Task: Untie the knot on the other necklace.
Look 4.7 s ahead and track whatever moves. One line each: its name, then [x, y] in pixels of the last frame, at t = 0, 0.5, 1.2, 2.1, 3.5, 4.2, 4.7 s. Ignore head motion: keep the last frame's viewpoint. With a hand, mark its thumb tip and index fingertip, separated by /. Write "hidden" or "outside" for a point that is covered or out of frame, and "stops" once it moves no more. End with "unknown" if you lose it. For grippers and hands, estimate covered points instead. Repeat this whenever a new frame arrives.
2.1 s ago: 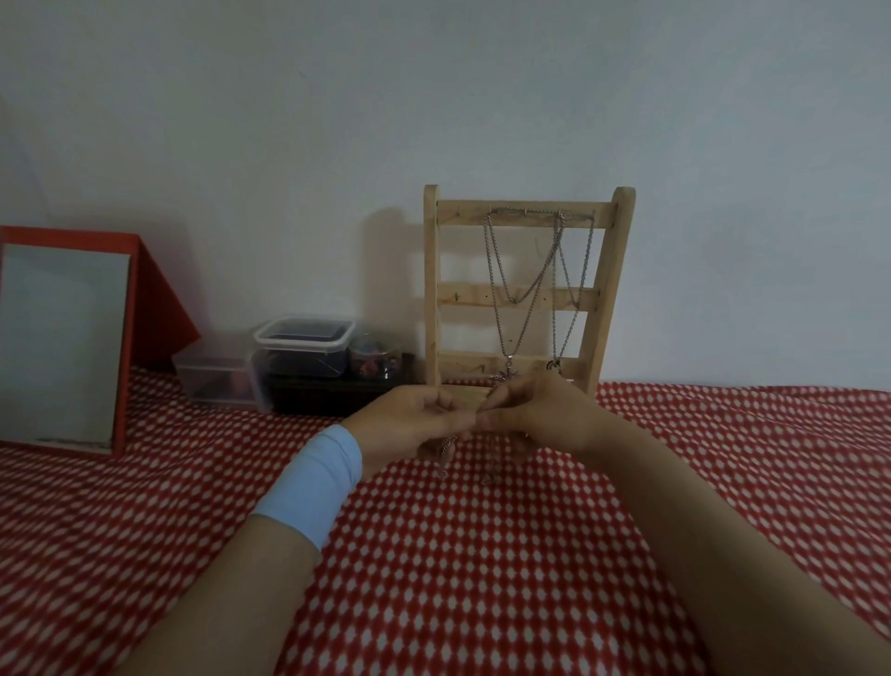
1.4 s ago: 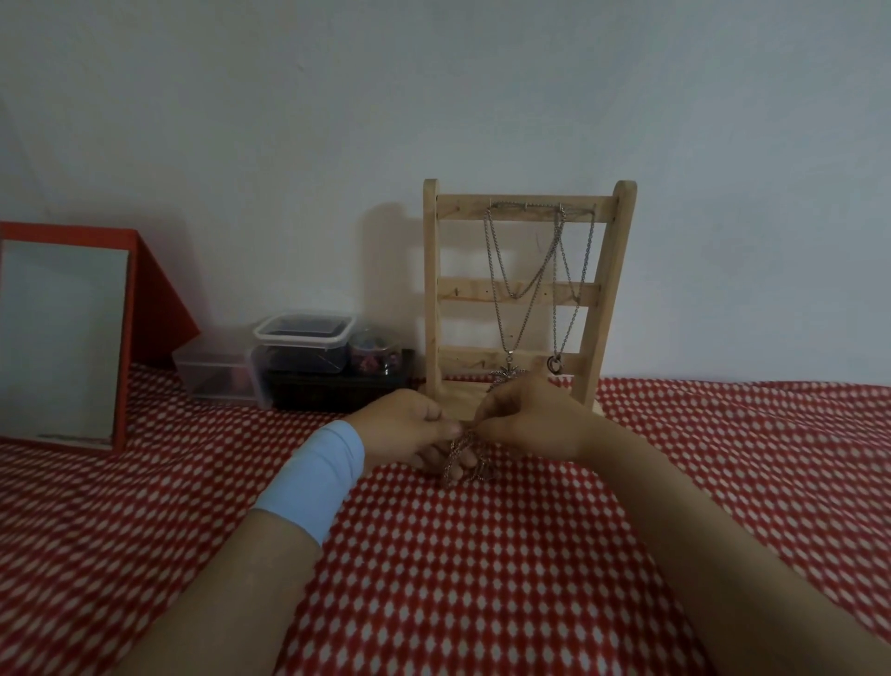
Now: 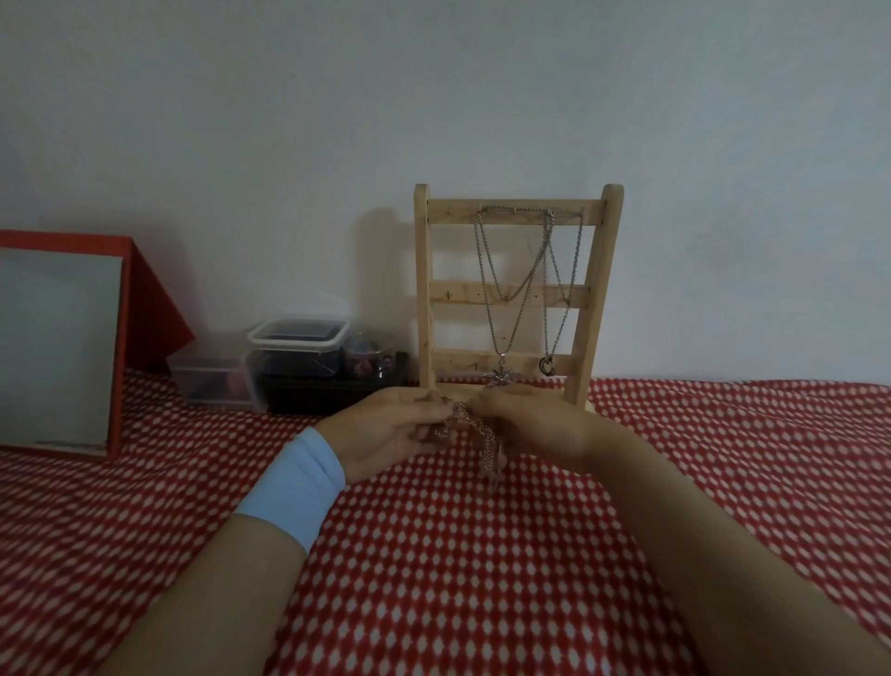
tangled rose-gold chain necklace: [476, 429] [447, 422] [466, 431] [470, 421] [432, 404] [447, 411] [456, 413]
left hand: [454, 409]/[477, 406] [430, 394]/[447, 398] [460, 418]/[468, 434] [455, 380]/[467, 395] [448, 375]/[450, 378] [453, 383]/[456, 387] [450, 385]/[456, 404]
right hand: [468, 401]/[467, 433] [469, 431]/[454, 442] [471, 405]/[467, 415] [456, 402]/[446, 399] [458, 379]/[457, 379] [453, 377]/[467, 376] [454, 403]/[466, 404]

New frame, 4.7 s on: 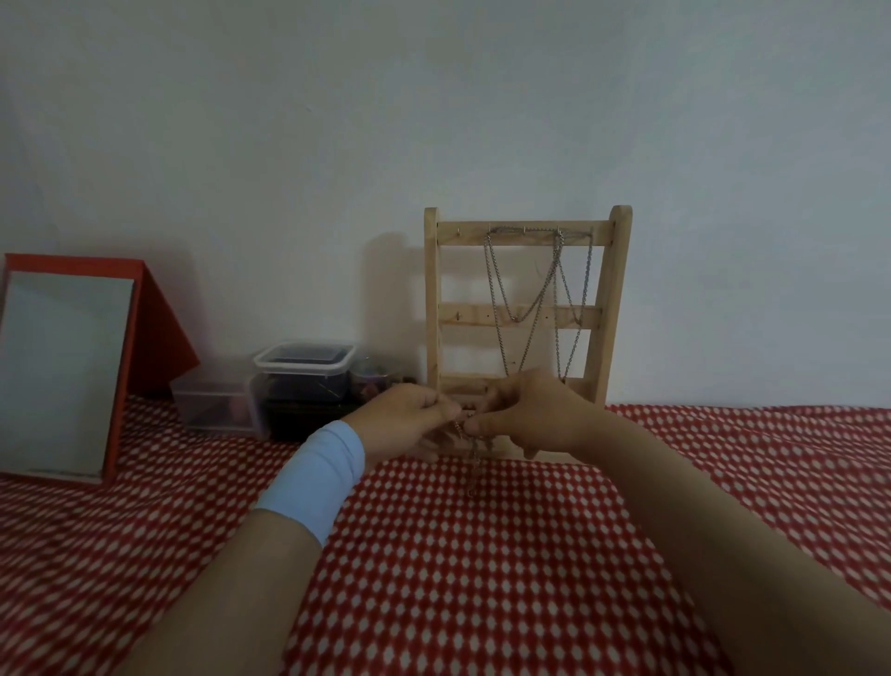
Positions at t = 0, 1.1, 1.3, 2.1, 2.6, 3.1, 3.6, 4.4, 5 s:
tangled rose-gold chain necklace: [466, 438] [470, 418] [456, 417] [457, 402] [457, 415] [456, 401] [456, 407] [487, 428] [447, 402]
left hand: [460, 408]/[466, 428] [448, 352]/[456, 375] [443, 364]/[448, 386] [453, 374]/[447, 369] [459, 392]/[469, 377] [455, 373]/[460, 360] [475, 382]/[478, 405] [483, 397]/[490, 409] [443, 345]/[457, 335]
right hand: [465, 427]/[477, 428] [479, 390]/[478, 401] [476, 383]/[477, 399] [467, 385]/[488, 381] [464, 382]/[473, 359] [470, 370]/[466, 381] [467, 371]/[471, 401] [483, 368]/[485, 372] [464, 372]/[456, 389]

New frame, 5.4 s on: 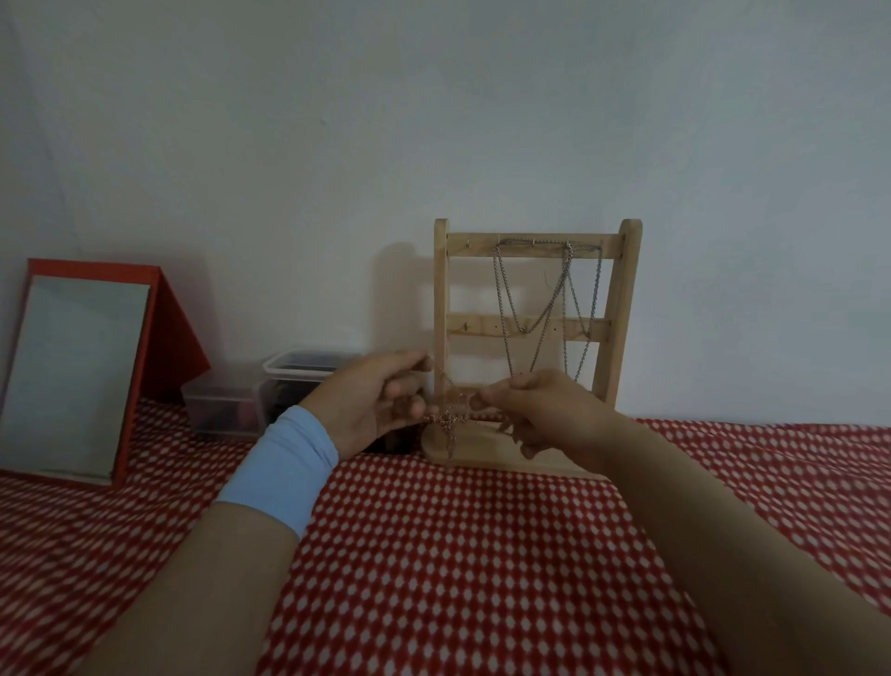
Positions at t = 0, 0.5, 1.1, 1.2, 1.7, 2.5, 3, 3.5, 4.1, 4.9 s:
tangled rose-gold chain necklace: [451, 417] [442, 433] [462, 430] [466, 441] [452, 448] [457, 484] [468, 457] [461, 436] [469, 448] [461, 415]
left hand: [425, 350]/[432, 370] [456, 362]/[478, 361] [427, 356]/[430, 368] [438, 344]/[431, 367] [424, 374]/[445, 370] [449, 478]/[458, 473] [466, 449]/[463, 450] [462, 402]/[468, 409] [464, 420]/[459, 433] [472, 384]/[474, 372]
right hand: [485, 388]/[472, 409] [467, 397]/[460, 402] [457, 415]/[459, 420] [455, 413]/[450, 427] [470, 407]/[453, 426] [461, 480]/[453, 477] [469, 427]/[470, 456] [466, 397]/[466, 418] [475, 410]/[492, 430] [474, 371]/[461, 394]

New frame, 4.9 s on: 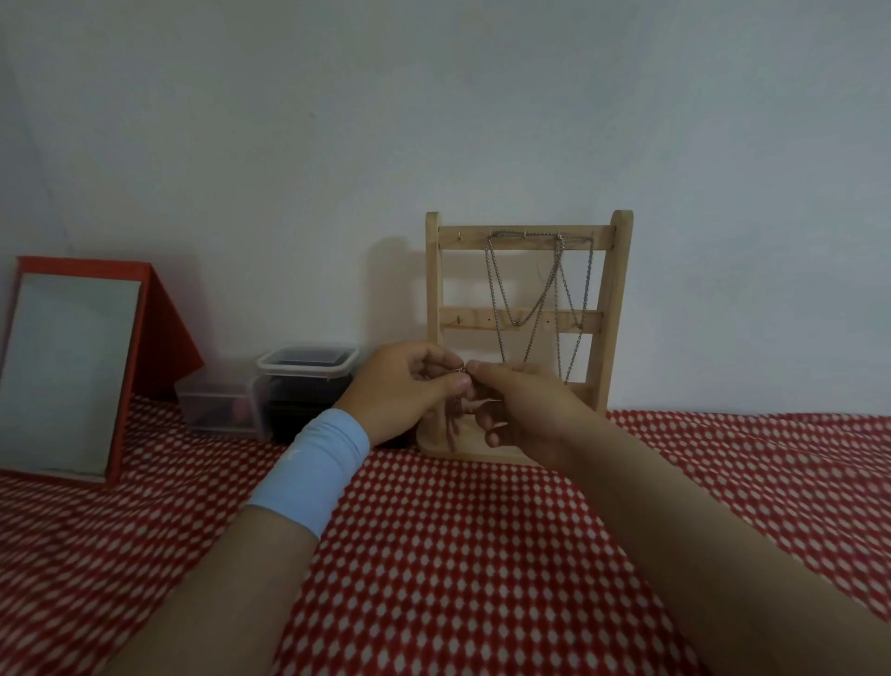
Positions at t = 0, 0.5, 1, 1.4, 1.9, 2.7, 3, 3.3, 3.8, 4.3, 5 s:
tangled rose-gold chain necklace: [454, 407] [460, 388] [461, 396] [461, 406] [468, 390] [452, 379] [453, 393] [456, 393] [452, 365] [455, 384] [462, 376]
left hand: [465, 377]/[467, 364] [456, 371]/[463, 361] [463, 373]/[471, 358] [445, 414]/[446, 421] [462, 395]/[458, 373] [441, 352]/[455, 375] [449, 357]/[458, 382] [447, 353]/[445, 381] [430, 341]/[450, 360] [438, 334]/[447, 355] [458, 372]/[457, 371]
right hand: [467, 363]/[454, 386] [455, 374]/[461, 385] [476, 358]/[459, 384] [466, 366]/[462, 406] [471, 380]/[457, 381] [473, 375]/[459, 376] [460, 377]/[462, 384] [472, 363]/[472, 406] [475, 349]/[485, 381] [458, 374]/[443, 383] [472, 364]/[470, 349]

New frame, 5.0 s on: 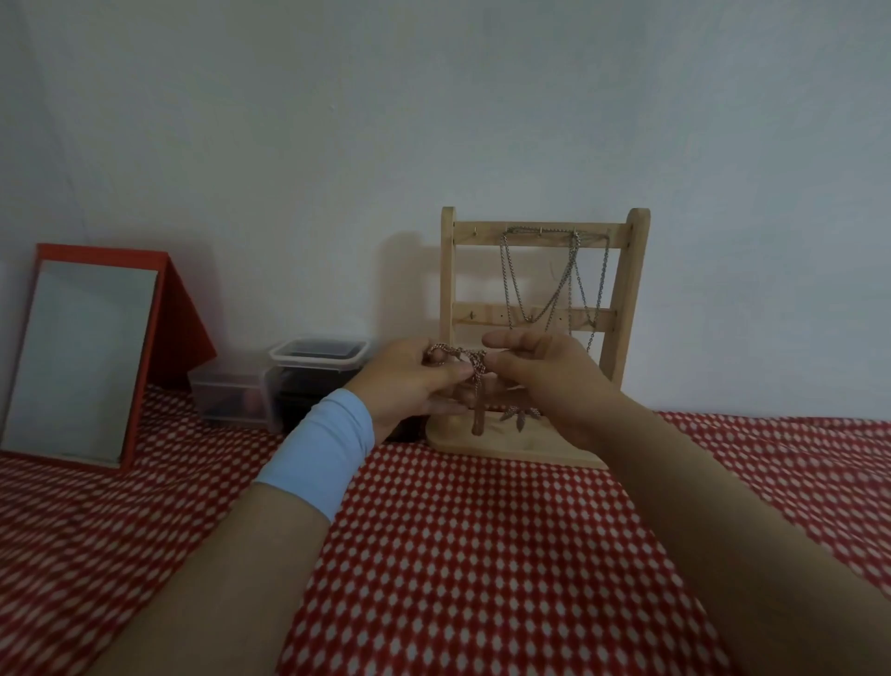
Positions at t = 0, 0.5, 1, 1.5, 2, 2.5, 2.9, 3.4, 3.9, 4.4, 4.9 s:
tangled rose-gold chain necklace: [475, 371] [467, 383] [462, 388] [481, 378] [469, 415] [477, 412] [483, 401] [473, 392] [466, 389] [456, 387] [474, 393]
left hand: [471, 367]/[470, 366] [465, 359]/[465, 368] [409, 359]/[423, 350] [471, 372]/[477, 356] [470, 367]/[472, 385] [460, 384]/[448, 411] [465, 363]/[454, 381] [456, 344]/[450, 369] [450, 336]/[458, 354] [448, 322]/[463, 343] [457, 340]/[437, 353]
right hand: [485, 359]/[483, 344] [472, 378]/[468, 377] [479, 367]/[481, 390] [483, 345]/[468, 374] [468, 393]/[473, 381] [489, 394]/[469, 398] [496, 371]/[490, 407] [485, 382]/[485, 406] [482, 419]/[485, 424] [470, 397]/[459, 395] [475, 367]/[475, 406]

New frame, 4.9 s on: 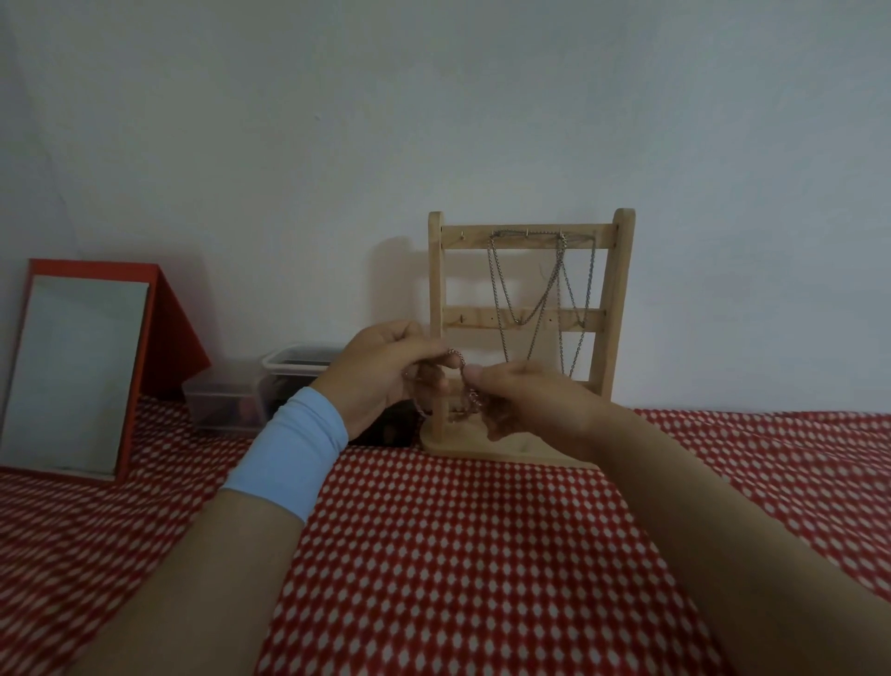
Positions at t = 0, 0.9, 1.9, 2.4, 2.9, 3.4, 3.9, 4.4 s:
tangled rose-gold chain necklace: [464, 397] [484, 395] [459, 407] [449, 416] [452, 405] [473, 421] [453, 391] [461, 382]
left hand: [446, 344]/[425, 358] [463, 369]/[470, 372] [457, 391]/[458, 406] [442, 412]/[451, 406] [462, 367]/[474, 365] [462, 408]/[473, 383] [432, 376]/[441, 384] [445, 377]/[450, 391]
right hand: [464, 371]/[465, 410] [469, 367]/[469, 405] [484, 372]/[502, 363] [484, 378]/[497, 423] [462, 403]/[451, 398] [462, 376]/[459, 397] [478, 363]/[474, 400] [488, 335]/[478, 365]

